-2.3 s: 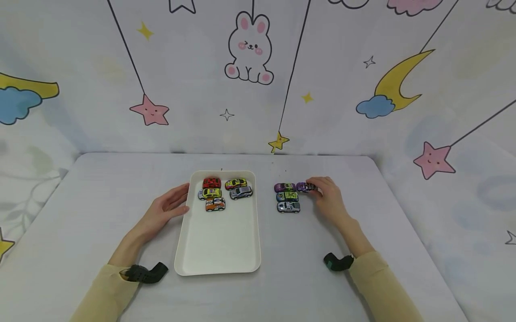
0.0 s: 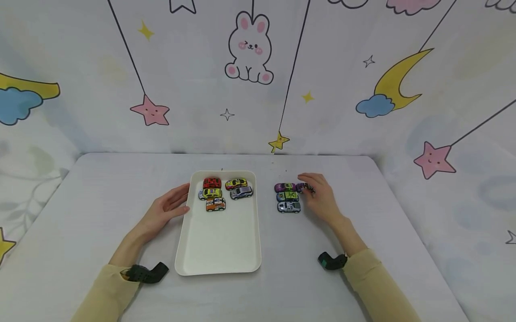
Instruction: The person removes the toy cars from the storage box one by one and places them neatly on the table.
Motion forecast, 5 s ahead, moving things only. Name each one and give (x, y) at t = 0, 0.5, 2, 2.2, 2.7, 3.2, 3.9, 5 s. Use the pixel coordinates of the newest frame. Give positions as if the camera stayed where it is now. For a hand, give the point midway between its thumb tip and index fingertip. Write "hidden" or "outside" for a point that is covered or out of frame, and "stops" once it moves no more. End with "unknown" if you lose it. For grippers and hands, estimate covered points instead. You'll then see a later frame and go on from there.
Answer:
lavender-gray toy car: (241, 192) (241, 192) (241, 193) (241, 193) (241, 195) (240, 196) (240, 195) (256, 193)
right hand: (303, 183) (287, 185) (239, 193) (240, 193) (240, 194) (239, 196) (239, 195) (258, 193)

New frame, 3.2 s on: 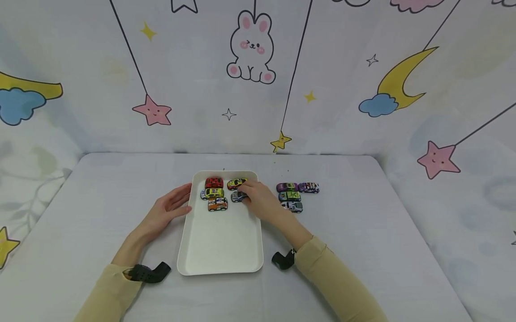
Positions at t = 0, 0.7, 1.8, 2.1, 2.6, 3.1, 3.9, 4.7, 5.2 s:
lavender-gray toy car: (242, 196) (242, 195) (258, 193) (264, 194) (280, 194) (289, 194) (308, 194) stops
right hand: (241, 196) (241, 195) (260, 193) (267, 194) (283, 194) (294, 195) (313, 193) stops

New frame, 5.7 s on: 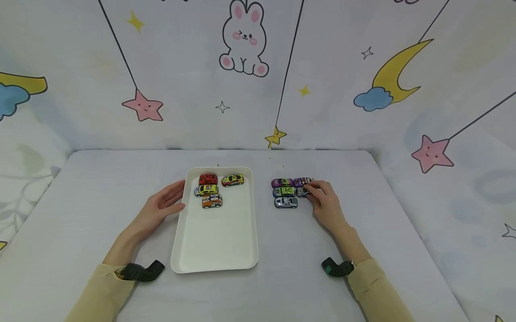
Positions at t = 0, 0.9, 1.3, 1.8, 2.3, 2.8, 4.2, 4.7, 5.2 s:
right hand: (309, 191) (294, 190) (263, 196) (240, 188) (234, 183) (234, 184) (234, 186) (234, 184) (240, 186)

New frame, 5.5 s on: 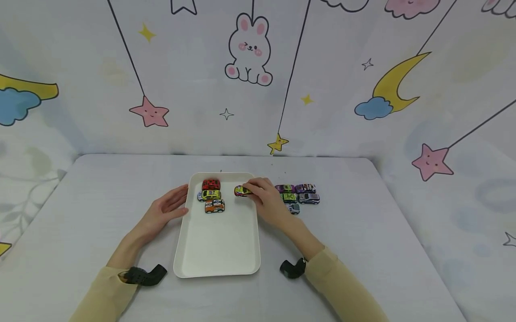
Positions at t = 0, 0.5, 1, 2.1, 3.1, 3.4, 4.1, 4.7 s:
yellow toy car with magenta trim: (244, 191) (259, 195) (275, 198) (302, 201) (311, 207) stops
right hand: (246, 191) (262, 196) (278, 198) (305, 203) (313, 209) stops

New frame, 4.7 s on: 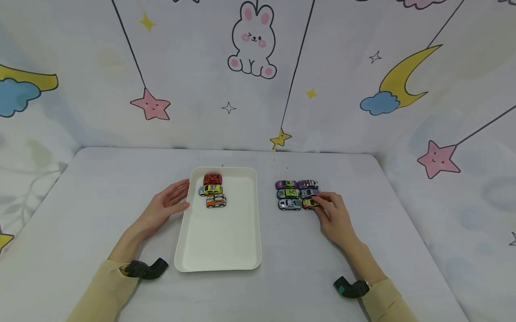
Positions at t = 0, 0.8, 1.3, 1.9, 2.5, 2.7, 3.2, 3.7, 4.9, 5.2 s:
orange and white toy car: (216, 201) (216, 201) (216, 201) (215, 202) (216, 202) (216, 202) (217, 203) (222, 205) (242, 198) (251, 195)
right hand: (317, 205) (289, 206) (239, 219) (220, 203) (221, 201) (221, 202) (221, 203) (226, 206) (247, 200) (258, 197)

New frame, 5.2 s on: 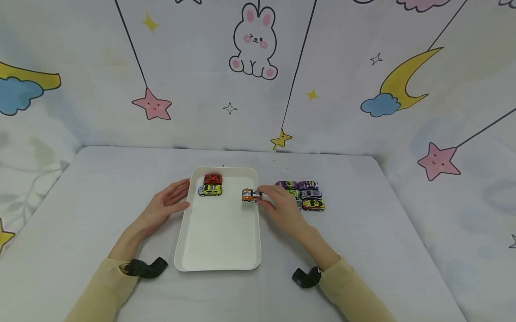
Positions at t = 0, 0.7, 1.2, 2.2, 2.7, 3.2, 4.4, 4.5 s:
orange and white toy car: (252, 195) (287, 191) (309, 186) (329, 186) stops
right hand: (258, 198) (295, 192) (316, 189) (337, 187) (337, 186) (336, 185) (260, 196) (250, 200)

